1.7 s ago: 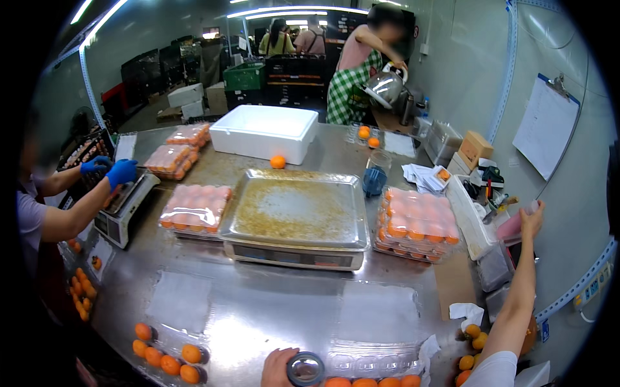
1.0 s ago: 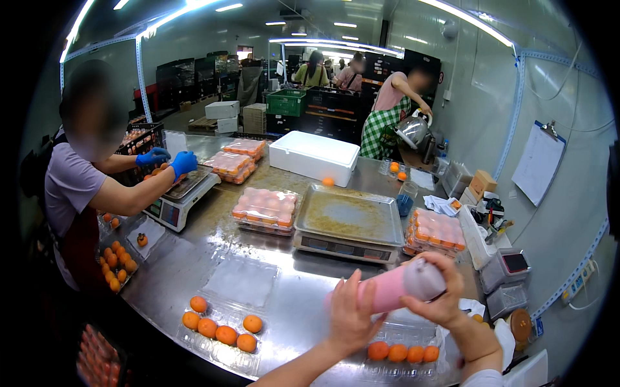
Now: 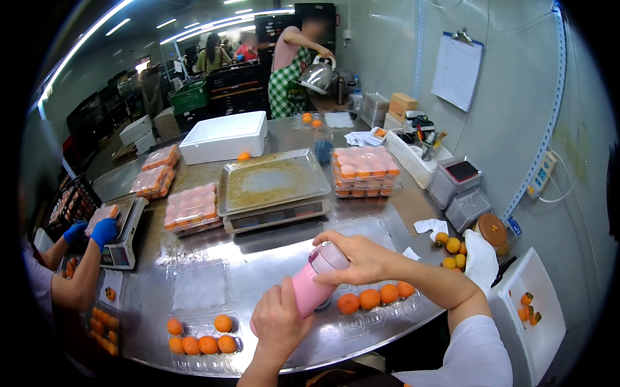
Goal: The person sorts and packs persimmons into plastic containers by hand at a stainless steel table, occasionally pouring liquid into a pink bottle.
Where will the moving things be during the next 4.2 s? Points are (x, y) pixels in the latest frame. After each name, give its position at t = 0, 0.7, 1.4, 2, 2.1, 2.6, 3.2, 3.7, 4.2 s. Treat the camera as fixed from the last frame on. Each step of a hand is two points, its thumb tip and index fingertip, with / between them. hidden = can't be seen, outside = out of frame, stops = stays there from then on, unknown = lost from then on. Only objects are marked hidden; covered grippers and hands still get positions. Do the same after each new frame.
pink thermos bottle: (303, 289) (282, 329) (297, 285) (319, 134) (337, 107) (345, 132) (346, 142) (345, 135) (345, 135)
pale pink thermos cap: (330, 259) (383, 189) (400, 220) (408, 236) stops
left hand: (306, 310)/(292, 284) (290, 344)/(298, 315) (316, 298)/(285, 270) (302, 304)/(277, 287) (304, 306)/(283, 292) (303, 311)/(291, 299) (298, 309)/(288, 295) (295, 314)/(289, 303) (283, 310)/(287, 305)
right hand: (318, 280)/(316, 250) (375, 203)/(372, 181) (371, 239)/(369, 213) (331, 129)/(340, 110) (344, 101)/(356, 92) (345, 118)/(359, 114) (347, 133)/(360, 131) (383, 135)/(390, 130) (412, 234)/(418, 221)

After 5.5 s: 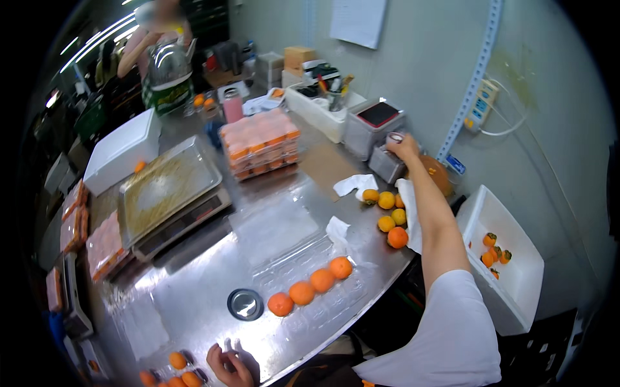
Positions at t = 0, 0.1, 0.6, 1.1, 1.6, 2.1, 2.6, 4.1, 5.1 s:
round blue-rimmed metal lid: (245, 305) (245, 305) (245, 305) (240, 306) (326, 155) (422, 137) (420, 153) stops
left hand: (231, 357)/(219, 351) (231, 356)/(221, 349) (237, 354)/(227, 347) (234, 351)/(227, 345) (232, 352)/(223, 346) (230, 356)/(220, 351) (235, 351)/(230, 345) (256, 369)/(250, 363) unknown
right hand: (388, 144)/(402, 138) (391, 144)/(401, 141) (277, 293)/(250, 260) (258, 311)/(232, 292) (325, 181)/(328, 140) (414, 146)/(431, 133) (430, 127)/(433, 112) (326, 328)/(324, 327) (321, 324)/(323, 325)

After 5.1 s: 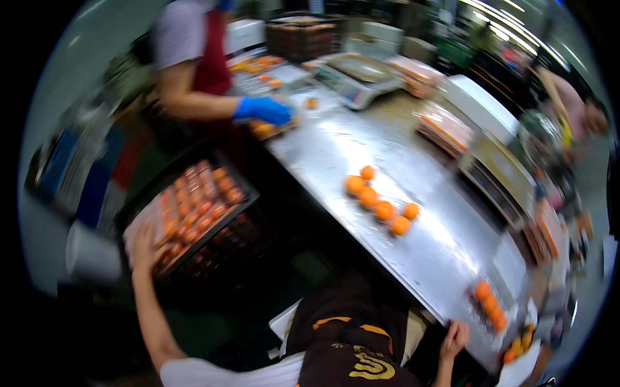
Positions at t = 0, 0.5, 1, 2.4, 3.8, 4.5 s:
clear clamshell of persimmons with foam sheet: (144, 227) hidden hidden (150, 237) (460, 249) (453, 272)
left hand: (168, 247)/(151, 222) (195, 179)/(197, 162) (255, 131)/(258, 119) (152, 235)/(150, 227) (425, 231)/(421, 230) (478, 258)/(477, 238)
right hand: (455, 323)/(452, 325) (447, 322)/(449, 321) (446, 316)/(450, 312) (448, 296)/(451, 293) (466, 286)/(464, 275) (459, 289)/(465, 280)

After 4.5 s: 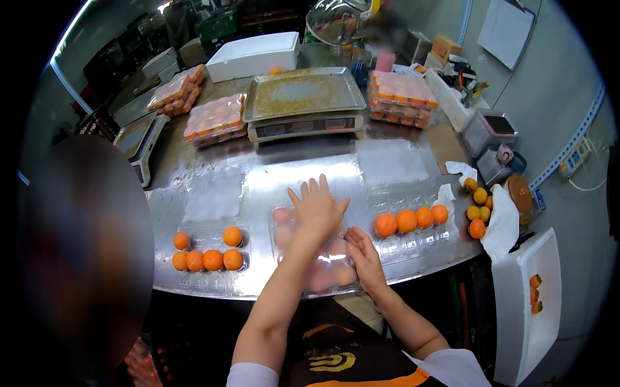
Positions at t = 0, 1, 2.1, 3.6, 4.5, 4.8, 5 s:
clear clamshell of persimmons with foam sheet: (315, 252) (320, 247) (316, 247) (313, 246) (303, 237) stops
left hand: (341, 200)/(323, 185) (341, 194)/(333, 189) (340, 193)/(332, 191) (228, 170)/(231, 164) (285, 153)/(288, 145) (297, 160)/(300, 152) (299, 167)/(301, 159)
right hand: (349, 245)/(350, 228) (344, 195)/(336, 193) (338, 196)/(334, 199) (372, 243)/(373, 245) (385, 281)/(394, 286) stops

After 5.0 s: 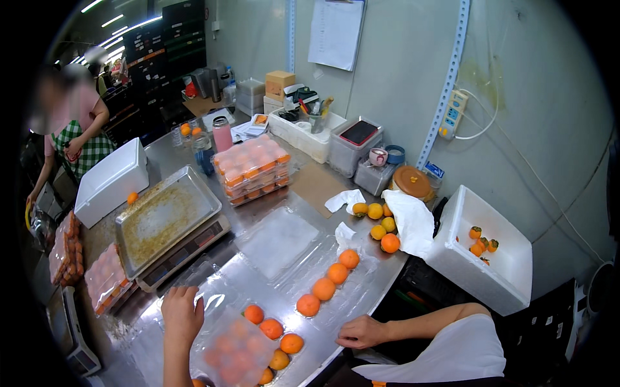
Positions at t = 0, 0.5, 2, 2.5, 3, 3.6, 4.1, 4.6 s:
pink thermos bottle: (222, 135) (222, 135) (222, 135) (222, 135) (222, 135) (225, 138) (225, 139) (227, 121)
pale pink thermos cap: (378, 157) (378, 156) (199, 246) (219, 106) (219, 113) (225, 115) (225, 116) (229, 85)
left hand: (199, 302)/(196, 293) (219, 317)/(215, 308) (241, 318)/(212, 305) (250, 353)/(228, 347) (249, 351)/(233, 342) (249, 351)/(234, 340) (241, 354)/(230, 347) (249, 359)/(240, 351)
right hand: (341, 342)/(348, 339) (371, 155)/(379, 147) (213, 258)/(184, 224) (216, 112)/(223, 100) (216, 118)/(223, 107) (218, 124)/(229, 107) (219, 139)/(226, 128) (217, 109)/(228, 99)

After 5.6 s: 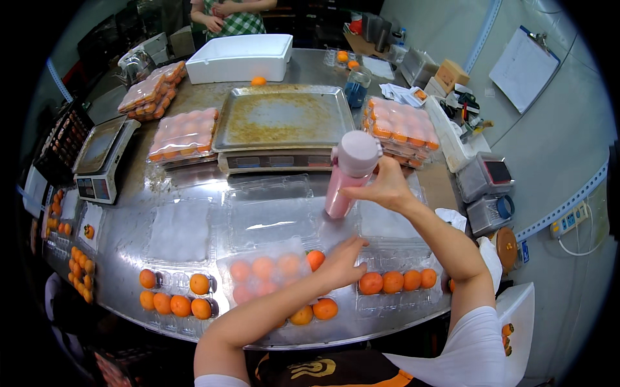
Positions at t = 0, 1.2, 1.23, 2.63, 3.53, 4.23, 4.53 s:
pale pink thermos cap: (357, 153) (357, 160) (358, 164) (358, 176) (353, 173) (351, 172) (356, 167)
left hand: (362, 265)/(363, 243) (364, 202)/(346, 174) (364, 202)/(346, 174) (361, 205)/(332, 154) stops
right hand: (348, 193)/(353, 163) (363, 178)/(346, 147) (366, 181)/(346, 150) (373, 188)/(343, 168) (344, 191)/(347, 156) (353, 193)/(349, 156) (354, 188)/(367, 158)

